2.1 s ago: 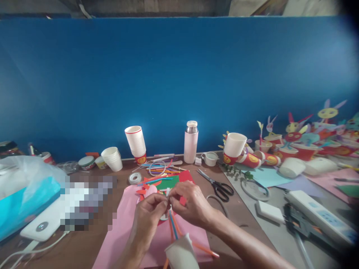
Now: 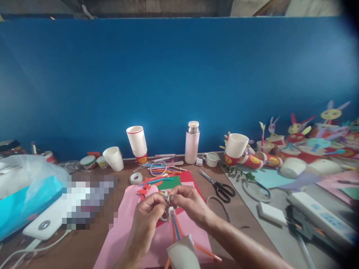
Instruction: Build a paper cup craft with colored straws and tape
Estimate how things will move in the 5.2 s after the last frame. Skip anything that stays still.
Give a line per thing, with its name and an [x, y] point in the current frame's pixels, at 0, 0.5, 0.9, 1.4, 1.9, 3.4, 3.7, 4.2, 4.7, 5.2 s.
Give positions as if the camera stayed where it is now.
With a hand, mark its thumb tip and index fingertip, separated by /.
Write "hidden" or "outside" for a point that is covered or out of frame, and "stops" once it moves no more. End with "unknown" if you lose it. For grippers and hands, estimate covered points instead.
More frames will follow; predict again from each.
strip of white double-sided tape: [168, 206] [168, 213] [171, 210] [168, 211] [169, 215] [167, 226] [166, 226] [170, 220] [171, 213] [169, 213]
left hand: [166, 204]/[166, 212] [158, 194]/[162, 200] [170, 203]/[170, 195] [169, 202]/[169, 203] [171, 203]/[168, 206] [171, 208]/[168, 214] [169, 209]/[168, 214] [168, 203]/[170, 197] [167, 204]/[170, 205] [168, 203]/[169, 212]

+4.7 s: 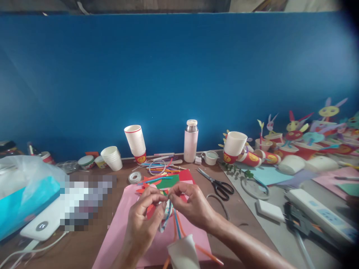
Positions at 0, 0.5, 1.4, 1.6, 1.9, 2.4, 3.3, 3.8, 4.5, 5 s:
left hand: [165, 203]/[168, 204] [166, 202]/[167, 211] [164, 202]/[164, 211] [165, 201]/[165, 209] [164, 202]/[163, 209] [164, 205]/[163, 212] [165, 203]/[163, 211] [162, 201]/[162, 208] [164, 200]/[164, 210] [165, 202]/[165, 213]
right hand: [174, 196]/[172, 202] [172, 200]/[169, 206] [171, 202]/[169, 207] [171, 202]/[169, 207] [170, 203]/[169, 208] [169, 202]/[167, 209] [171, 201]/[168, 207] [169, 193]/[169, 200] [169, 194]/[168, 203] [167, 198]/[168, 204]

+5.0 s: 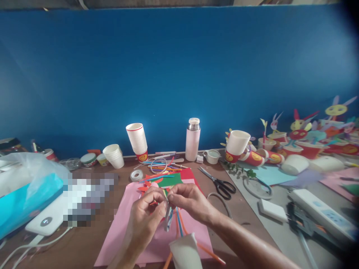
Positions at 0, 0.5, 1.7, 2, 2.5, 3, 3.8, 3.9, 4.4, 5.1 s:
strip of white double-sided tape: [169, 211] [170, 212] [167, 201] [168, 201] [167, 203] [172, 208] [171, 211] [171, 211] [167, 208] [170, 210]
left hand: [167, 200]/[167, 211] [165, 202]/[167, 208] [168, 199]/[170, 200] [169, 198]/[171, 201] [168, 200]/[167, 206] [167, 199]/[169, 199] [165, 201]/[166, 206] [164, 199]/[167, 204] [164, 195]/[164, 195] [167, 199]/[168, 207]
right hand: [169, 196]/[170, 202] [172, 199]/[169, 205] [173, 197]/[168, 200] [173, 198]/[168, 200] [172, 198]/[168, 202] [172, 195]/[168, 198] [171, 194]/[172, 197] [172, 192]/[173, 196] [173, 189]/[173, 194] [172, 190]/[172, 200]

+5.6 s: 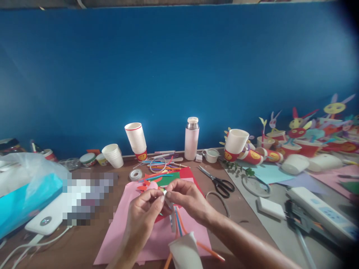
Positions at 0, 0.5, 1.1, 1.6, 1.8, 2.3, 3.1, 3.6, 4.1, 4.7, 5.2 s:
strip of white double-sided tape: [169, 205] [170, 211] [170, 208] [170, 210] [169, 210] [164, 215] [167, 218] [168, 222] stops
left hand: [165, 197]/[167, 199] [166, 200]/[165, 206] [161, 196]/[162, 202] [163, 198]/[164, 199] [162, 198]/[163, 202] [158, 200]/[160, 196] [160, 201]/[166, 200] [161, 200]/[167, 200] [162, 199]/[166, 197] stops
right hand: [168, 193]/[169, 195] [168, 203]/[170, 205] [170, 189]/[171, 190] [166, 195]/[167, 198] [166, 197]/[166, 198] [164, 197]/[164, 203] [165, 196]/[168, 202] [166, 197]/[168, 201] [166, 195]/[169, 200] [167, 195]/[164, 202] [168, 196]/[165, 203]

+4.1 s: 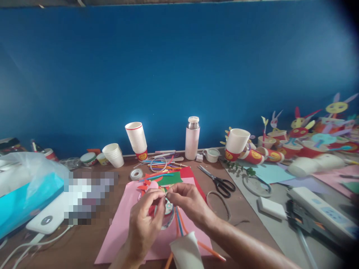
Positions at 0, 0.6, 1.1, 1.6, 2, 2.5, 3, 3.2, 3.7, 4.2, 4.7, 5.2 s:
right hand: [167, 194]/[170, 199] [168, 195]/[165, 202] [169, 196]/[166, 202] [169, 197]/[167, 203] [170, 196]/[169, 203] [169, 197]/[167, 202] [168, 197]/[166, 203] [169, 197]/[167, 204] [169, 195]/[166, 203] [169, 195]/[167, 202] [167, 194]/[169, 202] [167, 194]/[166, 191]

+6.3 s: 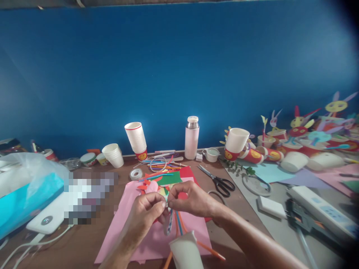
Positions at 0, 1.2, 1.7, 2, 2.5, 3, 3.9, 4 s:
left hand: [166, 203]/[167, 211] [167, 205]/[167, 211] [167, 208]/[169, 214] [168, 210]/[168, 217] [165, 200]/[165, 208] [164, 193]/[165, 201] [164, 195]/[168, 195] [164, 195]/[168, 197]
right hand: [171, 204]/[172, 209] [173, 205]/[172, 207] [176, 206]/[174, 209] [176, 208]/[175, 212] [170, 202]/[166, 196] [170, 194]/[169, 194] [171, 195]/[167, 198] [171, 195]/[167, 198]

